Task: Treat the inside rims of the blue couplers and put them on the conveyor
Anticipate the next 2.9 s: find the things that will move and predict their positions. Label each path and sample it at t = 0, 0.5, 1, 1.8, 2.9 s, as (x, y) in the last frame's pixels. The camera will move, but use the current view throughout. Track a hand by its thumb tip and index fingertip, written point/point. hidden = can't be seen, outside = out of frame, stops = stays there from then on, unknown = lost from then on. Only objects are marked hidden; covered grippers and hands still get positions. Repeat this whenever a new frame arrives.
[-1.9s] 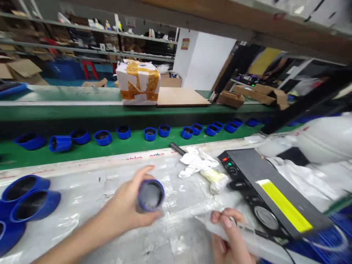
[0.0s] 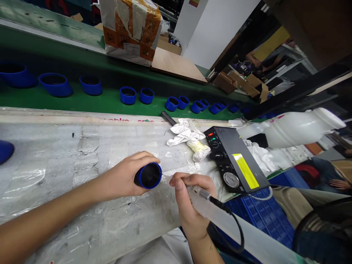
glue dispenser syringe: (239, 230) (238, 238) (226, 239) (224, 229) (223, 212)
right hand: (178, 179)/(184, 185) (173, 189)/(180, 194) (166, 196)/(174, 201) (155, 192)/(164, 194) (159, 175)/(170, 175)

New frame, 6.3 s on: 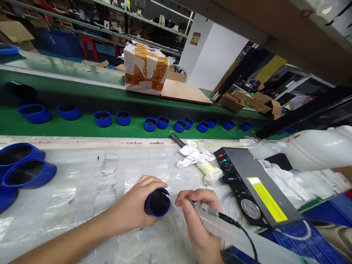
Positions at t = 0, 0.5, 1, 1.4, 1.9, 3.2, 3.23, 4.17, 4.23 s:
glue dispenser syringe: (242, 238) (241, 236) (249, 242) (251, 253) outside (221, 248) (220, 247) (234, 234) (234, 235)
left hand: (157, 214)/(169, 189) (156, 216)/(169, 191) (156, 215)/(170, 191) (158, 215)/(171, 191) (159, 214)/(171, 193) (154, 216)/(172, 194) stops
right hand: (186, 200)/(192, 201) (181, 193)/(186, 197) (185, 195)/(190, 199) (188, 202)/(194, 209) (186, 218)/(191, 224) (164, 211)/(171, 213) (164, 210)/(172, 212) (181, 195)/(189, 198) (183, 195)/(189, 198)

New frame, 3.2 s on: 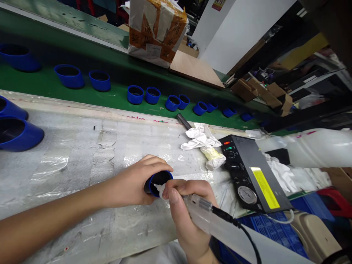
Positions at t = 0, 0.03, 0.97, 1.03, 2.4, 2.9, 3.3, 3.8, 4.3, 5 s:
glue dispenser syringe: (237, 236) (237, 234) (257, 225) (258, 225) hidden hidden hidden (237, 198) (243, 206) (242, 223)
blue coupler: (159, 183) (160, 183) (159, 184) (159, 183) hidden outside outside outside hidden hidden
blue coupler: (19, 57) (19, 57) (19, 57) (19, 57) (19, 57) hidden (151, 168) (151, 173) stops
right hand: (168, 190)/(178, 193) (169, 189)/(178, 192) (190, 176)/(200, 181) (192, 176)/(201, 181) unknown

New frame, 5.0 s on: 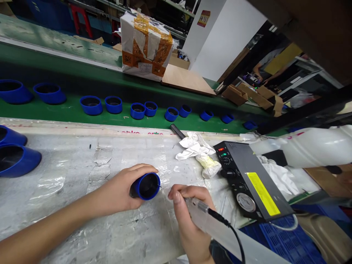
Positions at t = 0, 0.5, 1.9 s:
glue dispenser syringe: (231, 236) (225, 252) (219, 237)
right hand: (175, 192)/(180, 197) (169, 205)/(175, 210) (155, 194)/(161, 196)

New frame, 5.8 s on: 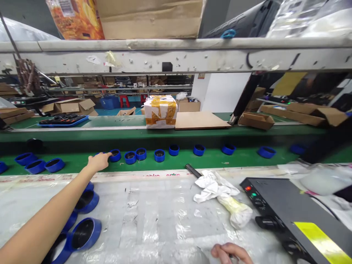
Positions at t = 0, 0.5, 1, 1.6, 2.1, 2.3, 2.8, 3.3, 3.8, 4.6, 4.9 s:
blue coupler: (130, 157) (130, 157) (127, 152) (176, 246) (176, 246) (176, 246) (176, 245) (176, 245) (176, 247) stops

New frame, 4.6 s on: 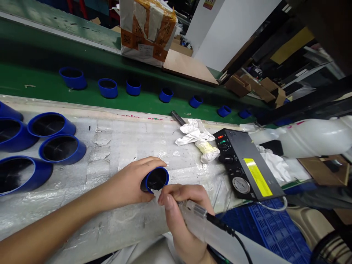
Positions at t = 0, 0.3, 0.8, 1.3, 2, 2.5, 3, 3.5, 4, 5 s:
glue dispenser syringe: (228, 241) (229, 231) (236, 222) (241, 215) hidden hidden hidden (246, 210) (247, 215) (240, 254)
blue coupler: (156, 180) (155, 180) (155, 180) (155, 180) outside outside outside outside hidden hidden
blue coupler: (73, 78) (73, 78) (73, 78) (73, 78) (73, 78) (129, 148) (158, 184) (158, 189) stops
left hand: (155, 192)/(167, 168) (155, 191)/(167, 168) (156, 190)/(167, 170) (154, 191)/(167, 170) (44, 84)/(11, 52) unknown
right hand: (166, 198)/(173, 202) (165, 190)/(174, 192) (172, 179)/(180, 182) (183, 174)/(192, 177) unknown

